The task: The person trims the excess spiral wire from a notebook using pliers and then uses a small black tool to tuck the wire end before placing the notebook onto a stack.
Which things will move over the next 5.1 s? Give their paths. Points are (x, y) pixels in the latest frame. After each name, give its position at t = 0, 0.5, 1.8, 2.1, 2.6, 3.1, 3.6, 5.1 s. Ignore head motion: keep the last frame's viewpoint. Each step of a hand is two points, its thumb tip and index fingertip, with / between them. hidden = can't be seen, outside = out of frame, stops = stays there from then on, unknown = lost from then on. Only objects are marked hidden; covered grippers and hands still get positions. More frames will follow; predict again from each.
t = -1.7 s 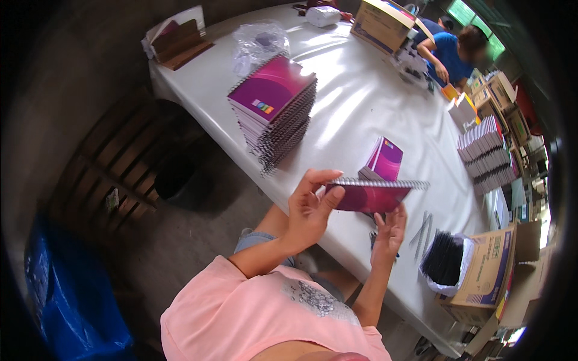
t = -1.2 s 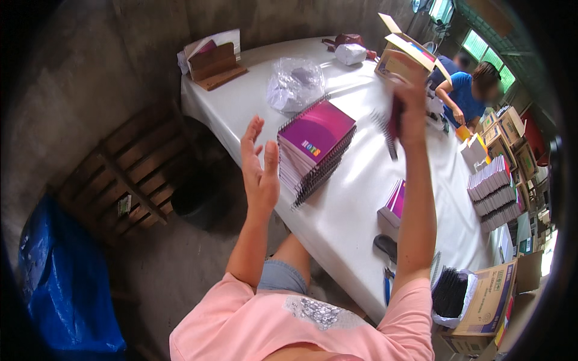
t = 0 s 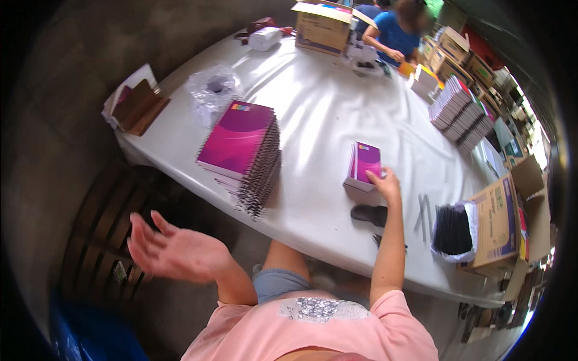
purple notebook: (368, 163) (347, 217) (343, 220) (343, 220) (341, 221) (345, 224) (347, 224) (351, 219)
black rubber pad tool: (368, 214) (368, 214) (368, 214) (368, 214) (368, 214) (370, 224) (376, 221) (391, 192)
black spiral wire coil: hidden hidden (380, 233) (379, 236) (378, 244) (374, 240) (370, 236) (359, 216)
left hand: (164, 265)/(128, 241) (356, 230)/(357, 208) (360, 233)/(349, 222) (360, 233)/(352, 220) (356, 235)/(346, 220) (360, 238)/(348, 221) (361, 235)/(349, 220) (348, 208)/(334, 195)
right hand: (366, 173)/(382, 169) (357, 233)/(360, 218) (373, 232)/(372, 225) (371, 238)/(370, 230) (371, 232)/(367, 220) (370, 233)/(362, 228) (372, 223)/(367, 216) (399, 204)/(400, 188)

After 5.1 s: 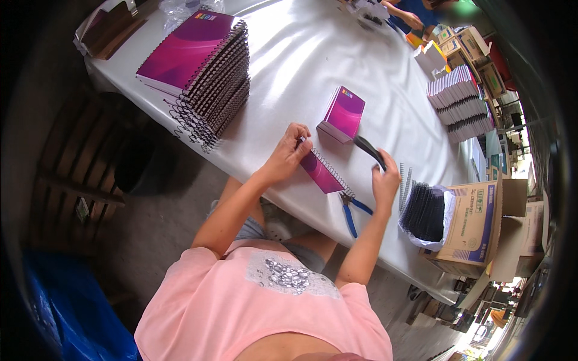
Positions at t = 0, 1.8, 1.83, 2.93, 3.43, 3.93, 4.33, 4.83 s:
purple notebook: (319, 170) (313, 144) (317, 143) (186, 53) (188, 46) stops
purple notebook: (345, 112) (345, 112) (345, 112) (345, 112) (343, 112) (324, 157) (323, 163) (319, 162)
blue-handled pliers: (351, 207) (335, 199) (342, 201) hidden (367, 215) stops
black rubber pad tool: (369, 151) (374, 166) stops
black spiral wire coil: (329, 168) (321, 140) (324, 138) (167, 31) (163, 37) stops
black spiral wire coil: (401, 185) (401, 185) (401, 185) (401, 185) (401, 185) (401, 185) (400, 177) (366, 188)
left hand: (317, 156)/(304, 138) (310, 157)/(304, 143) (309, 154)/(301, 136) (145, 68)/(157, 46) (65, 168)/(60, 127) (340, 183)/(345, 149) (339, 183)/(328, 156) (333, 179)/(328, 168)
right hand: (376, 166)/(380, 149) (324, 208)/(338, 182) (328, 209)/(343, 186) (219, 28)/(229, 15) (338, 81)/(360, 75) (329, 160)/(335, 146) (400, 176)/(409, 170) (358, 185)/(358, 174)

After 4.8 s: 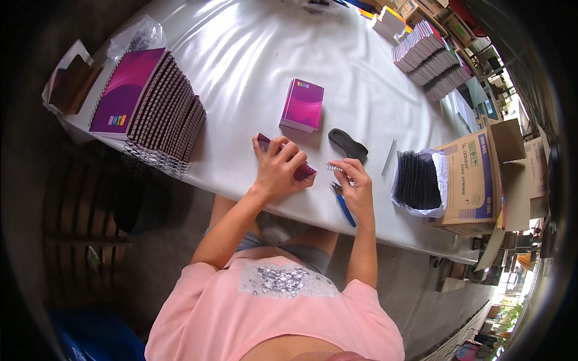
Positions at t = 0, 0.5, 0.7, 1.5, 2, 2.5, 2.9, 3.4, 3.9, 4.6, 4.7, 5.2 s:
purple notebook: (289, 159) (290, 156) (291, 158) (292, 160) (295, 164) (297, 166) (298, 165) (288, 153) (290, 146) (290, 137) (279, 141) (293, 153)
blue-handled pliers: (343, 200) (343, 200) (343, 200) (343, 200) (343, 200) (343, 200) (343, 200) (340, 200) (299, 188) (292, 199) (306, 191) (357, 201)
black rubber pad tool: (349, 145) (349, 145) (349, 145) (325, 166) (329, 152) (319, 158) (312, 139) (342, 151) stops
black spiral wire coil: (341, 173) (334, 180) (331, 178) (329, 185) (313, 169) (305, 164) (302, 160) (295, 147) (300, 140) (301, 135) (286, 137) (296, 130)
left hand: (309, 172)/(300, 162) (313, 174)/(301, 158) (308, 173)/(299, 158) (309, 180)/(295, 158) (305, 173)/(290, 150) (305, 172)/(276, 131) (302, 166)/(276, 134) (290, 152)/(260, 118) (288, 155)/(264, 122) (285, 156)/(267, 136) (281, 150)/(249, 127) (237, 155)/(229, 127)
right hand: (336, 171)/(332, 160) (326, 174)/(321, 160) (328, 175)/(324, 158) (334, 171)/(323, 163) (328, 158)/(318, 147) (316, 156)/(305, 142) (324, 146)/(319, 134) (338, 209)/(352, 192) (298, 194)/(304, 167) (313, 200)/(294, 184) (309, 201)/(306, 179) (321, 150)/(338, 121)

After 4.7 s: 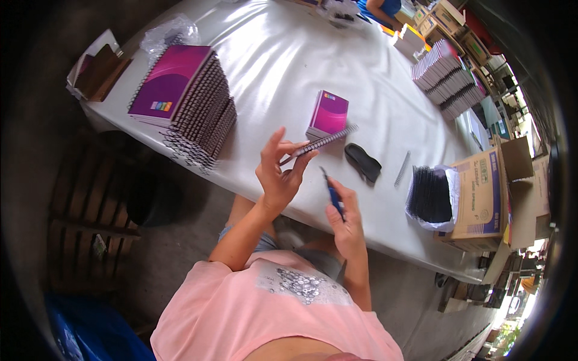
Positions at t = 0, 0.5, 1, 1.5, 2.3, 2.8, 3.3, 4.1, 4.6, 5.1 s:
purple notebook: (314, 145) (330, 155) (244, 5) (180, 81) (169, 78) stops
purple notebook: (331, 113) (331, 113) (331, 113) (331, 113) (341, 120) (308, 189) (310, 190) (318, 169) (326, 174) (329, 172)
blue-handled pliers: (334, 194) (367, 208) stops
black spiral wire coil: (322, 142) (333, 135) (241, 23) (199, 89) (190, 82) stops
black spiral wire coil: (402, 169) (402, 169) (402, 169) (402, 169) (402, 169) (402, 169) (400, 162) (367, 192) (371, 195) (365, 194)
left hand: (312, 155)/(288, 129) (279, 152)/(274, 126) (130, 114)/(121, 96) (142, 106)/(144, 85) (164, 257)/(126, 225) (323, 178)/(320, 159) (330, 196)/(317, 171) (331, 187)/(323, 160) (345, 186)/(333, 172) (350, 196)/(341, 176)
right hand: (333, 205)/(332, 185) (349, 158)/(366, 133) outside (219, 26)/(207, 29) (341, 124)/(355, 125) (354, 171)/(361, 155) (397, 162)/(405, 156) (355, 188)/(354, 179) (364, 190)/(363, 183) (362, 192)/(355, 187)

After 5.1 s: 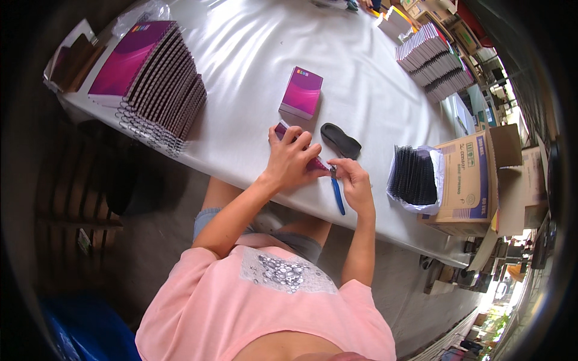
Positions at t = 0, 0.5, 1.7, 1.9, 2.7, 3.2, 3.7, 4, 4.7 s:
purple notebook: (303, 150) (303, 147) (288, 158) (291, 158) (296, 160) (298, 156) (282, 140) (283, 134) (288, 128)
blue-handled pliers: (337, 188) (337, 188) (337, 188) (337, 188) (337, 188) (337, 188) (324, 182) (301, 164) (336, 183)
black rubber pad tool: (340, 141) (340, 141) (326, 159) (327, 152) (299, 152) (334, 139) stops
black spiral wire coil: (340, 172) (339, 177) (317, 181) (318, 175) (311, 168) (304, 150) (295, 135) (295, 128) (295, 109)
left hand: (325, 174)/(315, 154) (326, 172)/(314, 151) (305, 176)/(288, 157) (304, 174)/(291, 152) (302, 165)/(278, 123) (295, 148)/(274, 128) (284, 145)/(277, 137) (285, 144)/(269, 111) (256, 118)/(246, 98)
right hand: (338, 171)/(330, 165) (336, 169)/(330, 162) (326, 168)/(318, 159) (325, 162)/(319, 153) (313, 147)/(304, 134) (343, 145)/(351, 126) (318, 187)/(329, 166) (291, 177)/(299, 150) (328, 186)/(339, 170)

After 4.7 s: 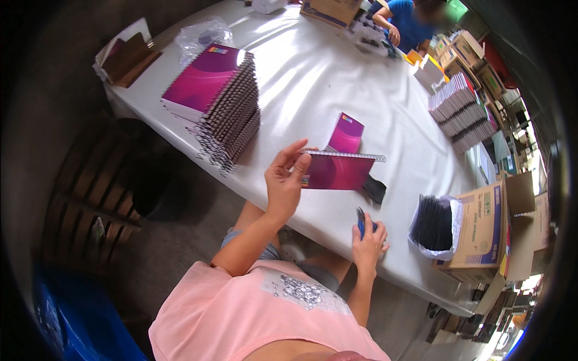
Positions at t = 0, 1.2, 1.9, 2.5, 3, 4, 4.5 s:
purple notebook: (336, 171) (204, 79) stops
purple notebook: (346, 134) (346, 134) (359, 134) (333, 185) (325, 179) stops
black spiral wire coil: (345, 155) (185, 65) (181, 70) stops
black spiral wire coil: hidden hidden hidden hidden (389, 202) (360, 200) (356, 203)
left hand: (308, 157)/(301, 137) (173, 102)/(166, 80) (327, 199)/(324, 173) (347, 201)/(337, 177) (343, 195)/(335, 179) (341, 197)/(334, 182) (341, 201)/(332, 180)
right hand: (356, 226)/(368, 212) (242, 54)/(248, 46) (362, 151)/(370, 146) (421, 216)/(434, 209) (402, 198)/(421, 189) (353, 197)/(353, 189) (350, 198)/(352, 186)

